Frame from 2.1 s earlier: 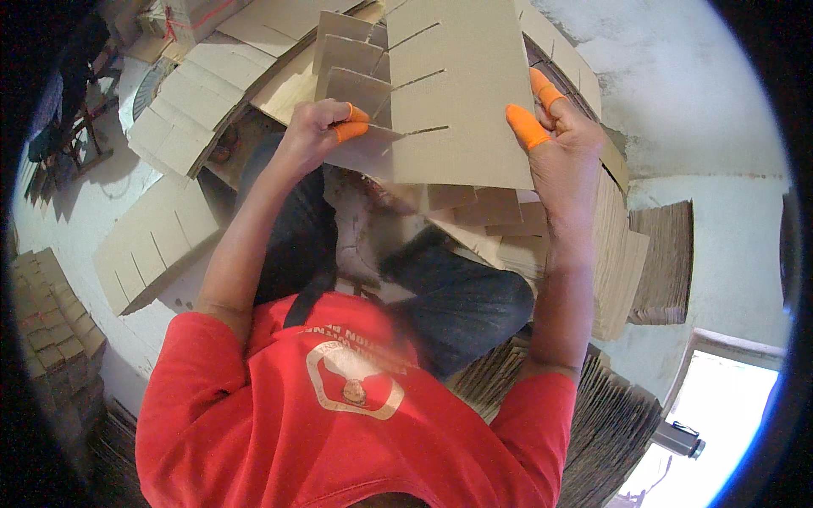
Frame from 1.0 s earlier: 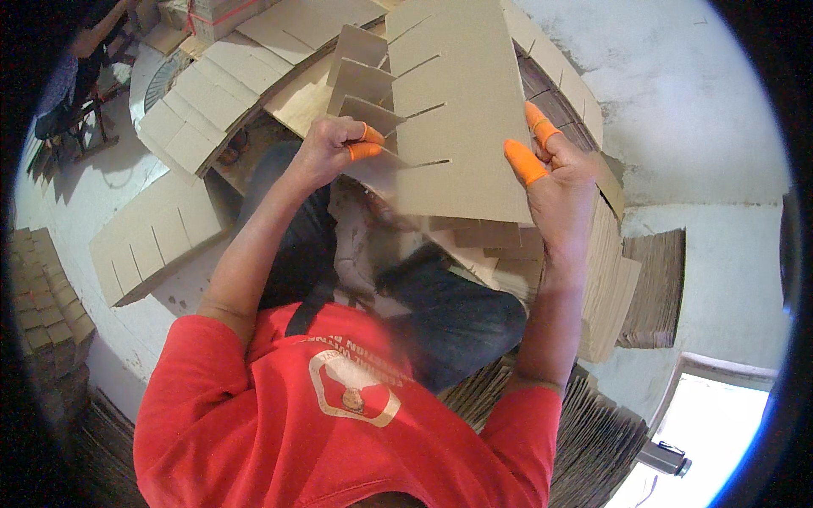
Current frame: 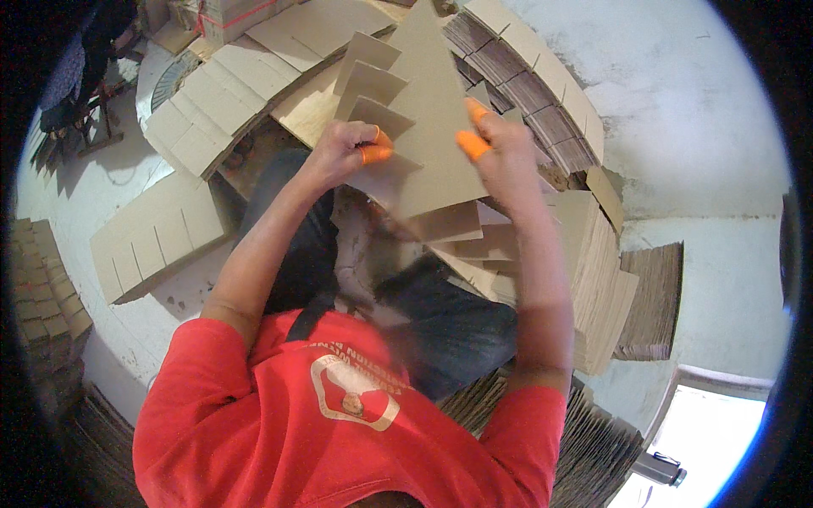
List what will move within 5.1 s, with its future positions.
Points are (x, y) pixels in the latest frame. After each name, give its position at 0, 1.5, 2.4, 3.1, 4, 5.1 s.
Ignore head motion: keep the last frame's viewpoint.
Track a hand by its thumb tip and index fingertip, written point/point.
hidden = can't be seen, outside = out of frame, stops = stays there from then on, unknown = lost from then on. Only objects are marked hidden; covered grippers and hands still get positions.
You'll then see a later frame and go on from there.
cardboard divider grid: (381, 114) (420, 156) (334, 22) stops
short slotted cardboard sheet: (559, 254) (559, 254) (559, 254) (552, 246) (579, 249) (626, 254)
left hand: (387, 155)/(386, 147) (422, 116)/(447, 106) (293, 81)/(296, 64) (327, 181)/(339, 160) stops
right hand: (463, 137)/(469, 105) (479, 188)/(486, 183) (571, 302)/(581, 289) (569, 267)/(579, 267) (593, 273)/(598, 275) (630, 286)/(637, 279)

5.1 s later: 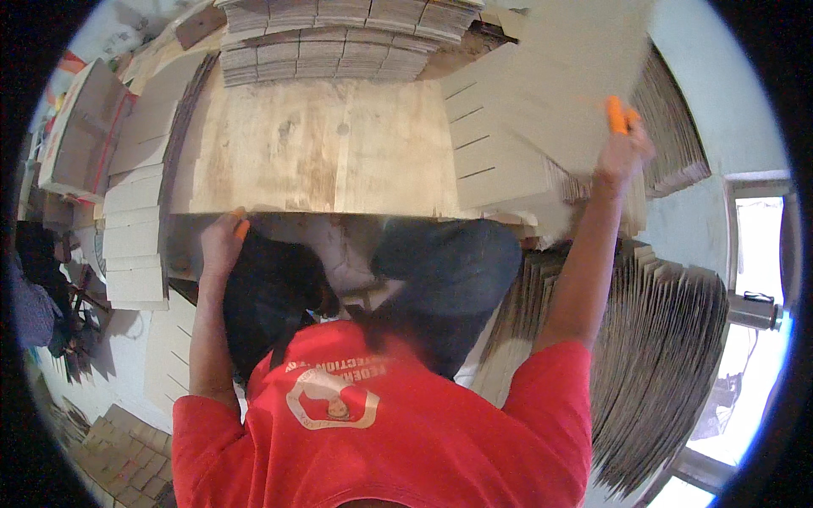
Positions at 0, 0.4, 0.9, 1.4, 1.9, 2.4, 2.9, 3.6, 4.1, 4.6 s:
short slotted cardboard sheet: (578, 83) (576, 8) (530, 34) (524, 35) (534, 28) (524, 30) (517, 38) (520, 39) (521, 35) (511, 21)
long slotted cardboard strip: outside outside outside outside (312, 9) (326, 73) (340, 96) (363, 100) (363, 100) hidden
long slotted cardboard strip: hidden hidden hidden hidden hidden outside outside outside outside (352, 64)
left hand: (246, 223)/(243, 208) (297, 63)/(299, 29) outside outside (380, 30)/(378, 20) (388, 120)/(395, 100) (417, 132)/(426, 90) outside (392, 4)/outside (429, 140)/(430, 111)
right hand: (615, 116)/(619, 103) (574, 76)/(568, 73) (544, 95)/(535, 95) (540, 84)/(531, 93) (527, 83)/(517, 89) (513, 93)/(506, 89) (495, 105)/(493, 97) (490, 95)/(493, 99) (492, 103)/(490, 97) (480, 75)/(481, 84)

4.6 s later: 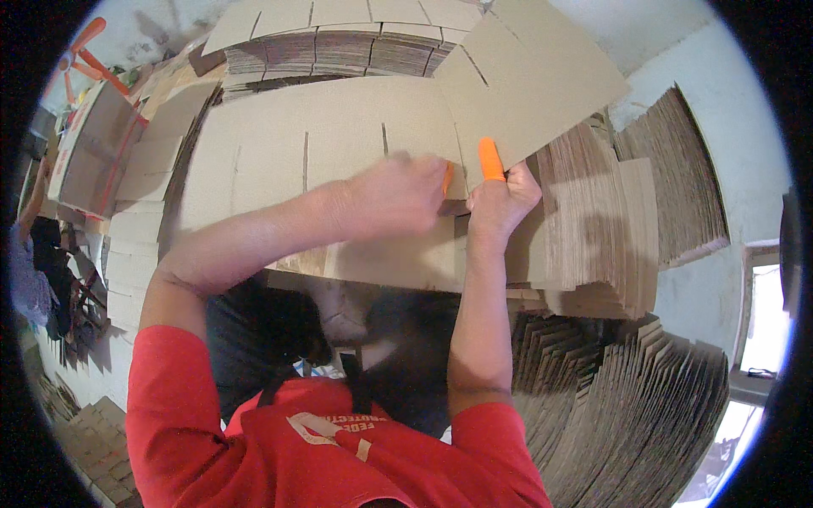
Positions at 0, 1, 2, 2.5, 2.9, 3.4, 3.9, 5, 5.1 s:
short slotted cardboard sheet: (523, 79) (518, 85) (481, 100) (488, 105) (498, 100) (488, 93) (413, 68) (375, 188) (376, 188)
long slotted cardboard strip: hidden hidden hidden (371, 238) (374, 237) (372, 244) (316, 291) (272, 237) (275, 235)
long slotted cardboard strip: (330, 137) (355, 172) (366, 211) (371, 229) (374, 230) (372, 233) (324, 270) (285, 191) (288, 190)
long slotted cardboard strip: (343, 13) (325, 38) (334, 162) (363, 166) (373, 164) (358, 183) (246, 287) (227, 198) (232, 195)
long slotted cardboard strip: hidden hidden (347, 18) (345, 21) (331, 22) (326, 61) (243, 151) (266, 140) (269, 138)
left hand: (420, 218)/(423, 185) (390, 50)/(398, 31) (423, 223)/(423, 185) (391, 44)/(395, 32) (406, 25)/(415, 13) (413, 85)/(435, 64) (359, 144)/(386, 105) (152, 170)/(154, 157) (153, 167)/(157, 153)
right hand: (484, 145)/(484, 153) (470, 147)/(471, 171) (490, 185)/(485, 175) (495, 185)/(495, 183) (489, 155)/(498, 175) (474, 153)/(493, 142) (439, 152)/(457, 98) (457, 274)/(452, 246) (457, 277)/(446, 243)

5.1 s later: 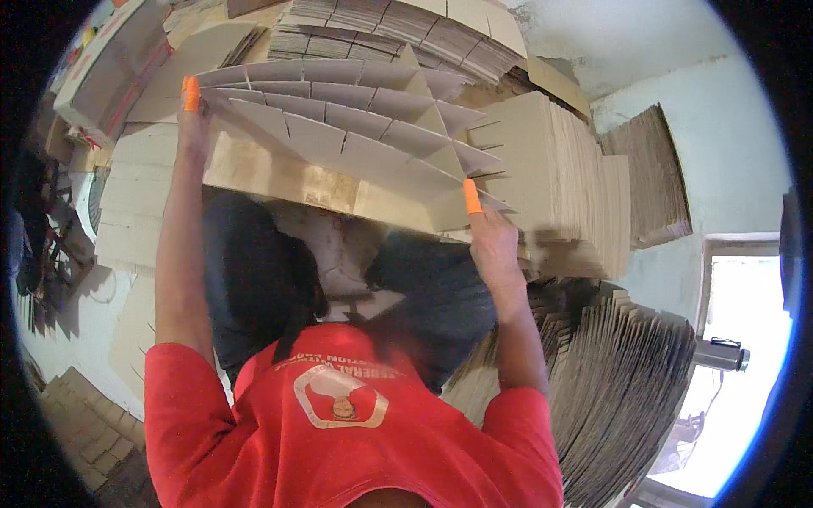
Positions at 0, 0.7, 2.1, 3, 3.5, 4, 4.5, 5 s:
short slotted cardboard sheet: (438, 133) (460, 134) stops
long slotted cardboard strip: (337, 159) (373, 162) (355, 190) (332, 180) stops
long slotted cardboard strip: (349, 123) (375, 128) (375, 128) (329, 141) stops
long slotted cardboard strip: (349, 98) (321, 103) stops
long slotted cardboard strip: (346, 74) (365, 75) (365, 75) (365, 75) (317, 72) (324, 70) stops
short slotted cardboard sheet: (514, 159) (519, 162) (483, 123) (456, 122) (432, 118) (431, 112) (423, 120) (421, 116)
left hand: (194, 82)/(193, 74) (343, 142)/(344, 130) (353, 169)/(355, 167) (341, 123)/(340, 116) (338, 56)/(346, 35) (336, 58)/(337, 55) (333, 63)/(330, 61) (326, 63)/(324, 60)
right hand: (482, 220)/(478, 191) (542, 199)/(556, 190) (548, 158)/(567, 120) (514, 155)/(529, 116) (496, 155)/(502, 114) (487, 160)/(495, 114) (474, 154)/(475, 109) (465, 181)/(477, 120)

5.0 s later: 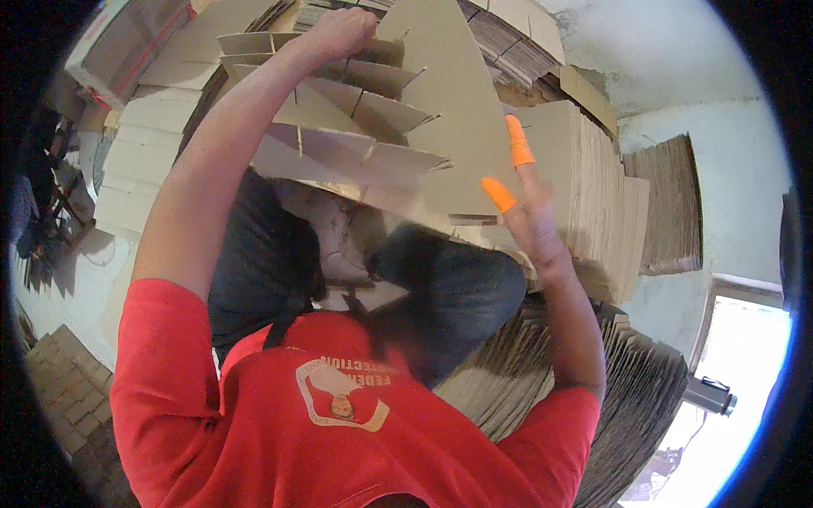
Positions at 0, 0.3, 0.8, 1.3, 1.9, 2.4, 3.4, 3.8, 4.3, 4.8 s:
long slotted cardboard strip: (343, 159) (343, 159) (343, 159) (354, 170) (366, 177) stops
long slotted cardboard strip: (349, 110) (349, 110) (313, 108) (332, 100) (356, 121) (370, 134) stops
long slotted cardboard strip: (356, 76) (356, 76) (356, 76) (356, 76) (356, 76) (357, 84) (292, 97) stops
long slotted cardboard strip: (349, 51) (348, 51) (338, 37) (338, 37) (338, 37) (338, 37) (343, 54) (364, 56) (324, 56) (324, 56)
short slotted cardboard sheet: (447, 108) (445, 109) (455, 119) (451, 114) (442, 122) (439, 119) (439, 118) (430, 126) (441, 152) (441, 152)
short slotted cardboard sheet: hidden hidden (546, 163) (546, 163) (546, 163) (546, 163) (546, 163) (546, 163) (546, 163) (559, 179)
left hand: (350, 40)/(348, 37) (347, 41)/(347, 35) (386, 144)/(398, 124) (389, 165)/(396, 158) (374, 112)/(377, 105) (364, 77)/(368, 65) (335, 47)/(341, 38) (339, 45)/(344, 34) (454, 83)/(477, 48) (409, 52)/(421, 8)
right hand: (486, 183)/(508, 120) (485, 178)/(496, 108) (492, 178)/(498, 112) (483, 174)/(493, 113) (470, 188)/(475, 135) (466, 197)/(486, 141) (463, 199)/(482, 146) (444, 198)/(442, 157) (560, 204)/(585, 194) (571, 211)/(583, 210)

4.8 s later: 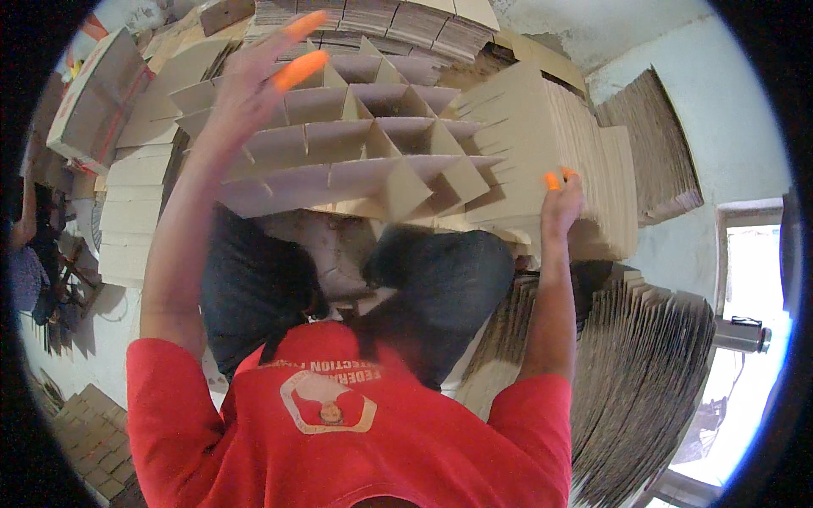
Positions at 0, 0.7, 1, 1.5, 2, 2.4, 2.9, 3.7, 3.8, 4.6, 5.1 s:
long slotted cardboard strip: (330, 184) (330, 184) (330, 184) (311, 186) (311, 185) (310, 186) (306, 187) (306, 187) (306, 187) (262, 195) (292, 193)
short slotted cardboard sheet: (508, 140) (559, 97) (320, 96) (271, 113) (261, 114) (285, 120) (296, 148) stops
short slotted cardboard sheet: hidden (484, 135) (484, 135) (484, 135) (484, 135) (484, 135) (484, 135) (569, 40) (413, 37) (206, 129) (256, 158)
left hand: (320, 63)/(321, 21) (221, 177)/(203, 144) (277, 185)/(269, 152) (284, 182)/(280, 170) (293, 172)/(292, 169) (298, 175)/(295, 172) (282, 178)/(269, 142) (234, 185)/(219, 158) (237, 187)/(227, 162) (246, 183)/(241, 174) (254, 176)/(251, 166)
right hand: (549, 175)/(562, 172) (622, 146)/(639, 136) (526, 101)/(550, 65) (437, 96)/(447, 49) (401, 106)/(402, 31) (366, 144)/(355, 88) (497, 125)/(512, 106) (595, 101)/(636, 91) (532, 75)/(580, 33) (309, 95)/(298, 31) (295, 175)/(272, 131)

